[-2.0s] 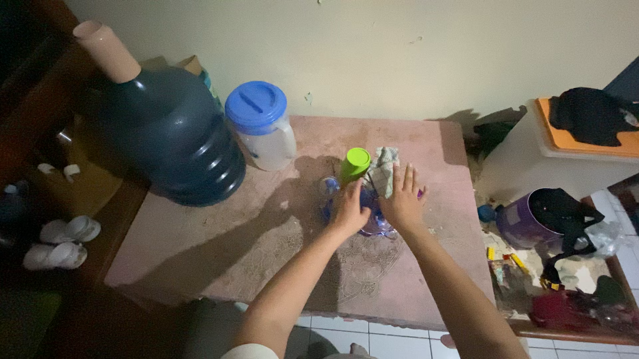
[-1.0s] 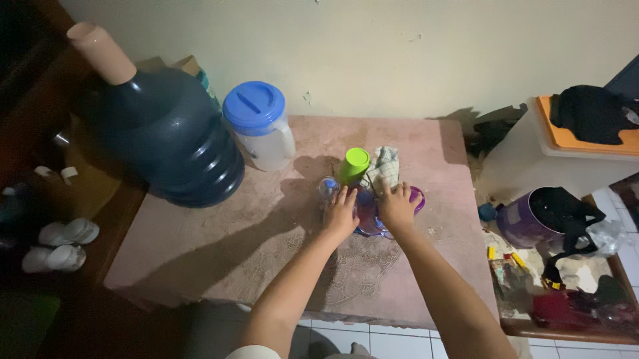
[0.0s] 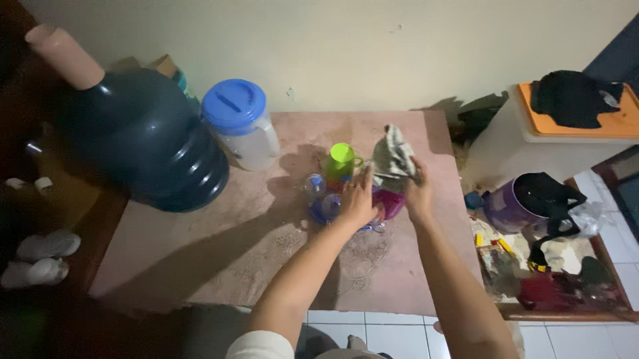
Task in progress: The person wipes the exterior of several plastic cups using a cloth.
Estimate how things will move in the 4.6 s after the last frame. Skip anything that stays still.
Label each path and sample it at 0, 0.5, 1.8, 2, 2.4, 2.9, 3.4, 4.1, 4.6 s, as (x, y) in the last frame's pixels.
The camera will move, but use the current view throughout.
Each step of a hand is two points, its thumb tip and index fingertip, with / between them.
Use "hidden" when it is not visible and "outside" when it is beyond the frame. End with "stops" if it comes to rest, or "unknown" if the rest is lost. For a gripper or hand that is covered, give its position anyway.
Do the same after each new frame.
checkered cloth: (392, 158) (440, 192) (407, 147) (386, 146) (388, 126) (303, 155) (236, 210) (231, 226) (239, 202)
purple plastic cup: (389, 203) (406, 191) (369, 179) (356, 185) (310, 196) (228, 204) (198, 230) (197, 234) (180, 213)
red plastic cup: hidden hidden hidden hidden (361, 166) (287, 200) (253, 197) (249, 206) (251, 220)
left hand: (379, 207)/(368, 163) (405, 205)/(400, 171) (367, 196)/(347, 170) (360, 203)/(341, 175) (303, 203)/(306, 197) (249, 217)/(238, 204) (229, 242)/(196, 235) (229, 244)/(206, 237) (221, 222)/(195, 215)
right hand: (407, 181)/(411, 160) (446, 211)/(457, 190) (406, 175)/(422, 156) (392, 174)/(406, 153) (394, 156)/(408, 134) (319, 185)/(327, 159) (266, 222)/(256, 205) (262, 222)/(254, 213) (271, 209)/(259, 185)

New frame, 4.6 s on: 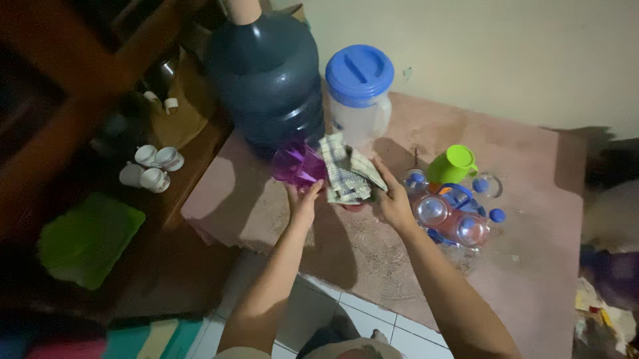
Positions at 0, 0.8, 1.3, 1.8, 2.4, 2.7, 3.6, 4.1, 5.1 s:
checkered cloth: (349, 173) (476, 203) (476, 195) (515, 174) (548, 148) (477, 196) (516, 174) (482, 181) (526, 159)
purple plastic cup: (299, 167) (442, 181) (461, 156) (464, 178) (478, 182) (465, 148) (472, 166) (456, 143) (469, 173)
left hand: (319, 184)/(294, 169) (451, 213)/(443, 176) (466, 163)/(443, 141) (477, 177)/(452, 157) (487, 179)/(457, 156) (465, 151)/(444, 136) (481, 171)/(458, 149) (460, 145)/(461, 149) (468, 169)/(463, 165)
right hand: (376, 189)/(374, 162) (481, 204)/(478, 194) (462, 230)/(468, 200) (488, 201)/(516, 167) (513, 176)/(544, 147) (464, 231)/(475, 198) (490, 201)/(511, 172) (465, 219)/(479, 182) (502, 189)/(524, 155)

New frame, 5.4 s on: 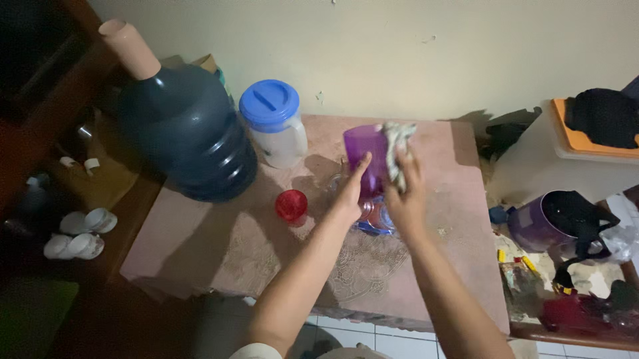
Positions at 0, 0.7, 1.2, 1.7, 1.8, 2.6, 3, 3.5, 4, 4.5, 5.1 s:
checkered cloth: (397, 151) (399, 154) (416, 131) (390, 163) (403, 142) (398, 135) (372, 163) (399, 139) (395, 145) (395, 172) (385, 168)
purple plastic cup: (366, 159) (365, 156) (379, 160) (365, 155) (373, 159) (370, 162) (346, 144) (368, 159) (367, 163) (359, 166) (351, 179)
left hand: (368, 158)/(366, 159) (363, 158)/(358, 154) (367, 162)/(375, 153) (355, 157)/(366, 162) (362, 161)/(359, 157) (365, 165)/(366, 164) (351, 146)/(356, 149) (366, 155)/(365, 154) (369, 163)/(362, 162) (367, 166)/(350, 166) (362, 184)/(356, 174)
right hand: (387, 182)/(394, 148) (386, 187)/(401, 156) (409, 153)/(427, 132) (393, 190)/(402, 159) (404, 171)/(412, 145) (401, 172)/(413, 141) (372, 199)/(381, 167) (397, 171)/(403, 143) (391, 183)/(401, 151) (385, 208)/(397, 175) (383, 208)/(392, 169)

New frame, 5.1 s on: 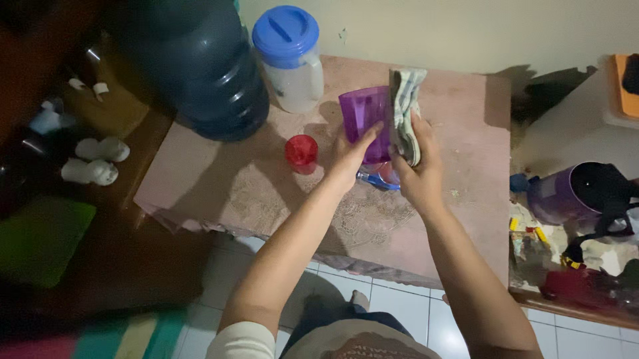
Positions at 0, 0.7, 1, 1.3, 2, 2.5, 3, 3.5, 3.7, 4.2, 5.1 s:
checkered cloth: (405, 112) (372, 127) (351, 154) (389, 125) (399, 123) (417, 107) (412, 100) (394, 119) (422, 104) (430, 116) (403, 122)
purple plastic cup: (366, 124) (338, 135) (332, 125) (353, 142) (365, 157) (375, 140) (371, 135) (362, 113) (374, 135) (377, 143) (362, 113)
left hand: (377, 129)/(372, 119) (341, 136)/(336, 129) (332, 131)/(328, 132) (357, 145)/(354, 139) (366, 150)/(351, 138) (378, 136)/(361, 120) (375, 130)/(363, 117) (366, 117)/(351, 102) (377, 138)/(358, 119) (383, 152)/(367, 125) (368, 113)/(346, 105)
right hand: (397, 156)/(413, 113) (357, 164)/(380, 130) (346, 188)/(354, 160) (373, 158)/(396, 124) (388, 162)/(405, 128) (406, 149)/(424, 110) (402, 149)/(420, 104) (384, 160)/(398, 123) (406, 146)/(429, 105) (410, 147)/(414, 136) (385, 161)/(401, 130)

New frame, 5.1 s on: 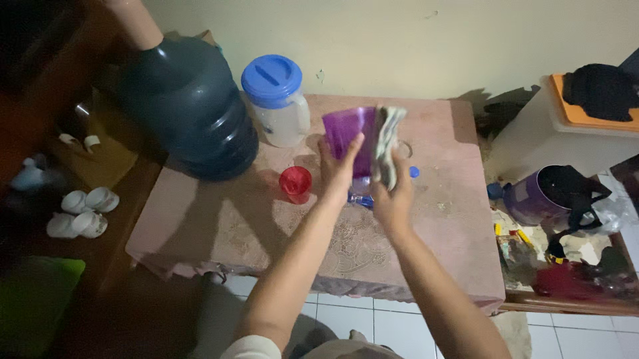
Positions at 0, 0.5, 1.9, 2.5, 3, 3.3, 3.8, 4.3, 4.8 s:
checkered cloth: (387, 145) (395, 127) (384, 156) (391, 149) (401, 125) (374, 160) (398, 139) (392, 124) (370, 150)
purple plastic cup: (350, 141) (361, 157) (347, 143) (352, 149) (362, 153) (344, 141) (359, 148) (361, 154) (340, 146)
left hand: (357, 139)/(334, 136) (363, 150)/(353, 150) (339, 147)/(333, 140) (349, 147)/(345, 145) (342, 152)/(355, 152) (330, 142)/(322, 137) (353, 151)/(349, 145) (349, 154)/(358, 156) (329, 147)/(347, 146)
right hand: (376, 180)/(387, 152) (393, 171)/(404, 129) (373, 184)/(385, 161) (380, 179)/(386, 158) (393, 161)/(404, 134) (373, 197)/(380, 166) (381, 169)/(395, 145) (390, 165)/(400, 126) (370, 185)/(376, 153)

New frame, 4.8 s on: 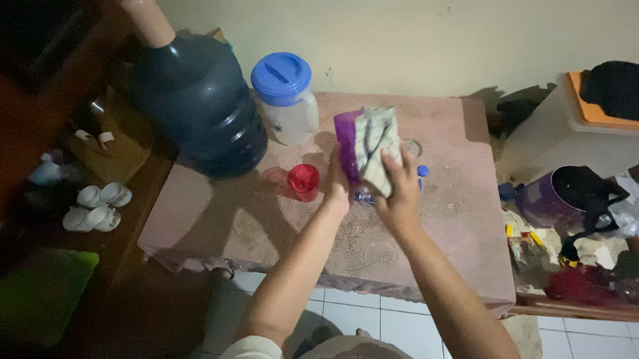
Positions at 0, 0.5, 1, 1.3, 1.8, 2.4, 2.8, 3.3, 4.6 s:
checkered cloth: (378, 147) (392, 151) (413, 132) (397, 168) (412, 170) (384, 182) (381, 185) (381, 181) (372, 178)
purple plastic cup: (348, 143) (364, 135) (374, 140) (352, 126) (353, 139) (359, 160) (365, 159) (367, 157) (356, 140)
left hand: (337, 144)/(356, 142) (349, 144)/(341, 136) (368, 153)/(351, 138) (341, 139)/(333, 132) (328, 127)/(320, 118) (334, 131)/(336, 139) (343, 130)/(341, 134) (347, 129)/(346, 132) (347, 138)/(351, 136)
right hand: (379, 182)/(385, 150) (379, 190)/(397, 161) (396, 161)/(405, 142) (399, 188)/(404, 164) (428, 177)/(413, 176) (382, 193)/(384, 168) (387, 180)/(382, 172) (383, 186)/(382, 186) (381, 196)/(371, 172)

